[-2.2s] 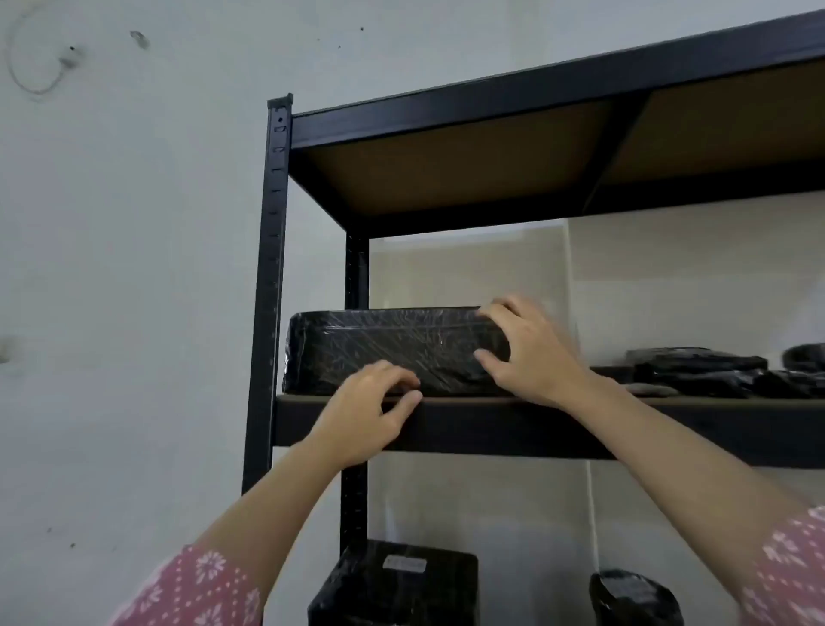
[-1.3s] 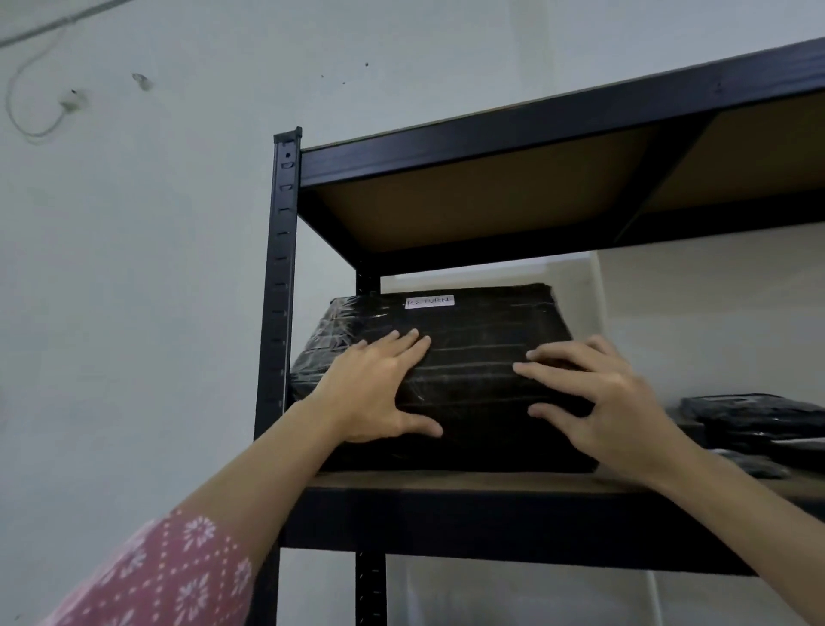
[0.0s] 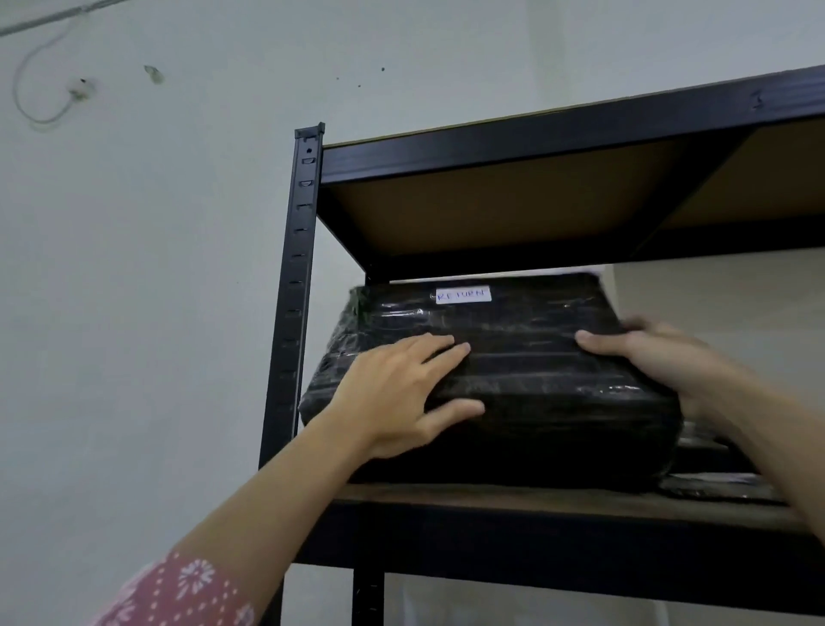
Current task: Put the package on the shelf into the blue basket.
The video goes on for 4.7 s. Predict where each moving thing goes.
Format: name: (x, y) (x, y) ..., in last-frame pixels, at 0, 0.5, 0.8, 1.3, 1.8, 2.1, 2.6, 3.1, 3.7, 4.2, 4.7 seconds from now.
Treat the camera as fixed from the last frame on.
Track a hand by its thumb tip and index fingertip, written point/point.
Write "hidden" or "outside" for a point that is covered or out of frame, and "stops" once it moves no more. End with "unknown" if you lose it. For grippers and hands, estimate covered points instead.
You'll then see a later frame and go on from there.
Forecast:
large black wrapped package: (490, 381) (467, 431) (458, 426) (449, 424) (443, 415) stops
small flat black packet with blue RETURN label: (719, 487) (719, 487) (719, 487) (719, 487) (713, 489) (742, 501) outside (816, 443) outside hidden hidden
left hand: (485, 401)/(471, 333) (473, 381)/(444, 373) (353, 356)/(337, 307) (315, 395)/(313, 312) (650, 480)/(628, 438) (668, 465)/(641, 494) (784, 486)/(745, 448) outside/(717, 497) (817, 590)/(719, 512) unknown
right hand: (572, 341)/(586, 343) (517, 421)/(543, 362) (497, 453)/(501, 354) (490, 440)/(493, 358) (708, 463)/(708, 478) (756, 490)/(727, 502) (791, 500)/(794, 435) (820, 460)/(818, 353) outside unknown

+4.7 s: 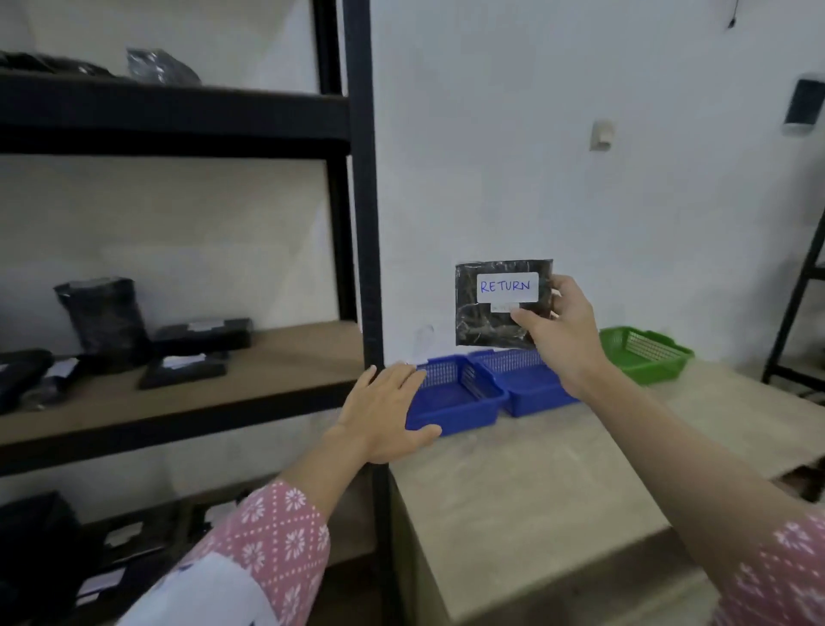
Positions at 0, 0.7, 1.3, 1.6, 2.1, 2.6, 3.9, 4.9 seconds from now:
small flat black packet with blue RETURN label: (504, 303) (462, 350) (404, 404) (395, 411) (396, 401) stops
left hand: (440, 419)/(424, 359) (410, 389)/(385, 372) (383, 405)/(369, 377) (384, 404)/(369, 376) (398, 395)/(377, 370) (469, 395)/(434, 353) outside outside
right hand: (512, 307)/(526, 279) (467, 348)/(470, 335) (416, 398)/(411, 383) (405, 414)/(401, 409) (410, 388)/(402, 378) (455, 367)/(445, 339) (38, 98)/(21, 50) outside/(24, 67)

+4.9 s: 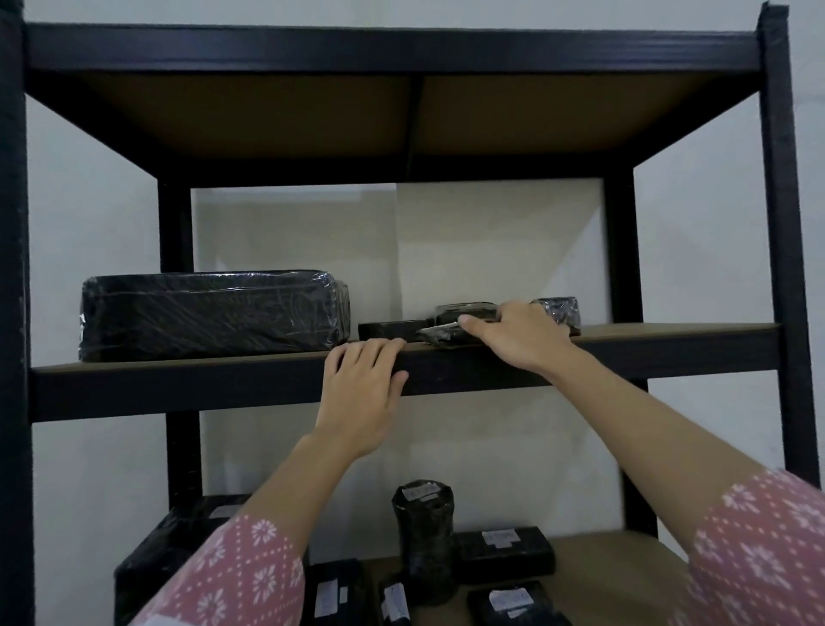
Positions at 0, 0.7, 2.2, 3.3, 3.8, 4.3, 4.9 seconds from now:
soft black pouch with RETURN label: (470, 333) (468, 295) outside outside outside outside hidden
left hand: (401, 371)/(397, 351) (402, 370)/(396, 348) outside outside outside outside outside
right hand: (460, 312)/(494, 332) (478, 311)/(495, 274) outside outside/(767, 611) outside outside/(754, 618) outside

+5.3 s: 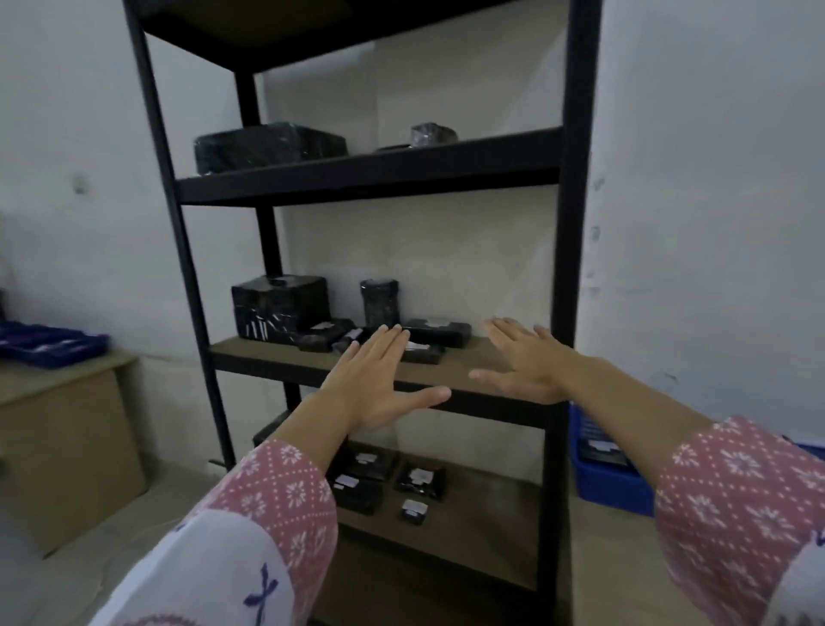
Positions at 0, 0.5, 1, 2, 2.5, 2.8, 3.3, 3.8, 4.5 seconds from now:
square black box with RETURN label: (392, 148) (392, 148) (392, 148) (375, 176) (338, 162) (330, 149) (340, 123) (342, 118) (384, 134)
left hand: (446, 394)/(411, 326) (348, 273)/(335, 222) (290, 184)/(290, 150) (272, 173)/(283, 170) (255, 150)/(268, 129) (269, 158)/(275, 136) (272, 167)/(282, 171) (275, 170)/(284, 176) (307, 218)/(324, 192)
right hand: (469, 372)/(479, 315) (377, 257)/(387, 208) (338, 186)/(345, 165) (349, 161)/(332, 156) (301, 165)/(294, 144) (278, 141)/(298, 117) (299, 132)/(313, 111) (306, 129)/(314, 112) (352, 149)/(364, 126)

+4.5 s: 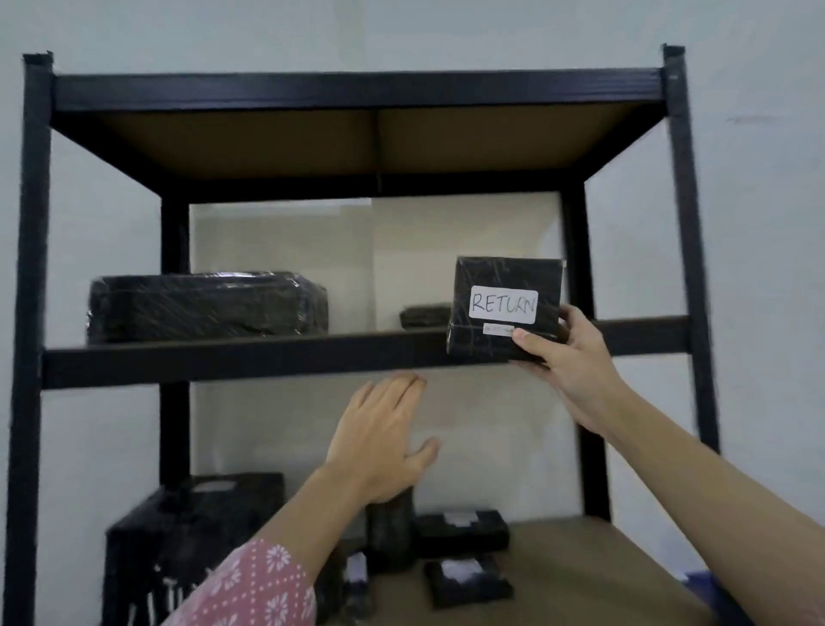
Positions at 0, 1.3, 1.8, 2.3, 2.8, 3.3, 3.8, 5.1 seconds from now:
square black box with RETURN label: (505, 308) outside outside outside outside outside outside hidden
left hand: (442, 435)/(422, 381) outside outside outside outside outside outside/(768, 513) (353, 347)/(345, 333)
right hand: (514, 333)/(529, 306) outside outside outside outside/(715, 618) outside/(808, 570) outside/(793, 478) (411, 302)/(398, 281)

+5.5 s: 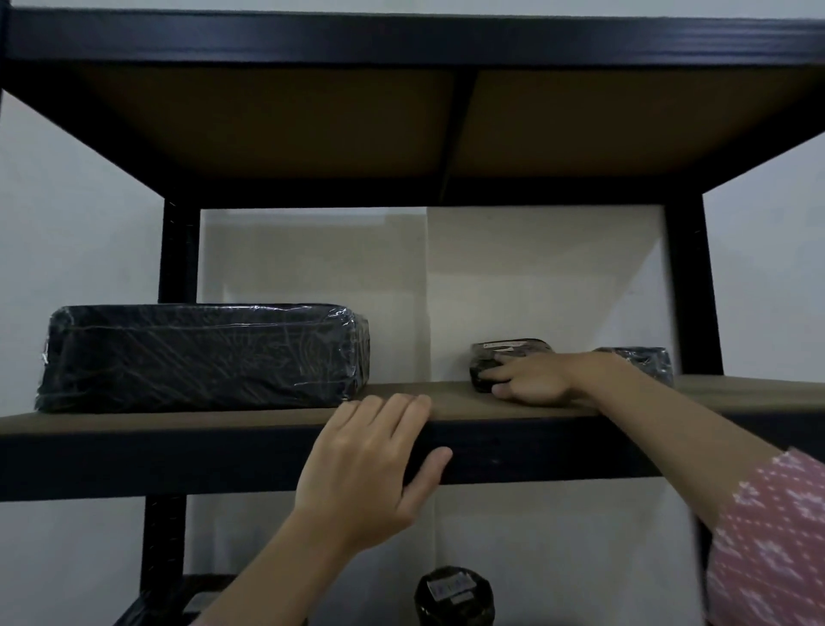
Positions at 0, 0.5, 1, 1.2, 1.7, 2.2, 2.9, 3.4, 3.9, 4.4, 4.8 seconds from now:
thick rounded black package with RETURN label: (511, 364) (512, 371) (471, 376) (474, 379) (483, 361) (488, 329) (493, 338) (792, 368) outside outside outside
left hand: (444, 439)/(421, 409) (444, 440)/(419, 415) (446, 436)/(420, 381) (448, 440)/(436, 362) (449, 437)/(432, 361) (458, 403)/(438, 324) (438, 411)/(417, 370) outside/(690, 565) outside outside outside
right hand: (487, 385)/(470, 368) (527, 381)/(496, 350) (534, 380)/(484, 344) (540, 403)/(493, 362) (512, 348)/(519, 324) (494, 376)/(547, 282) (502, 381)/(542, 290) outside outside outside outside

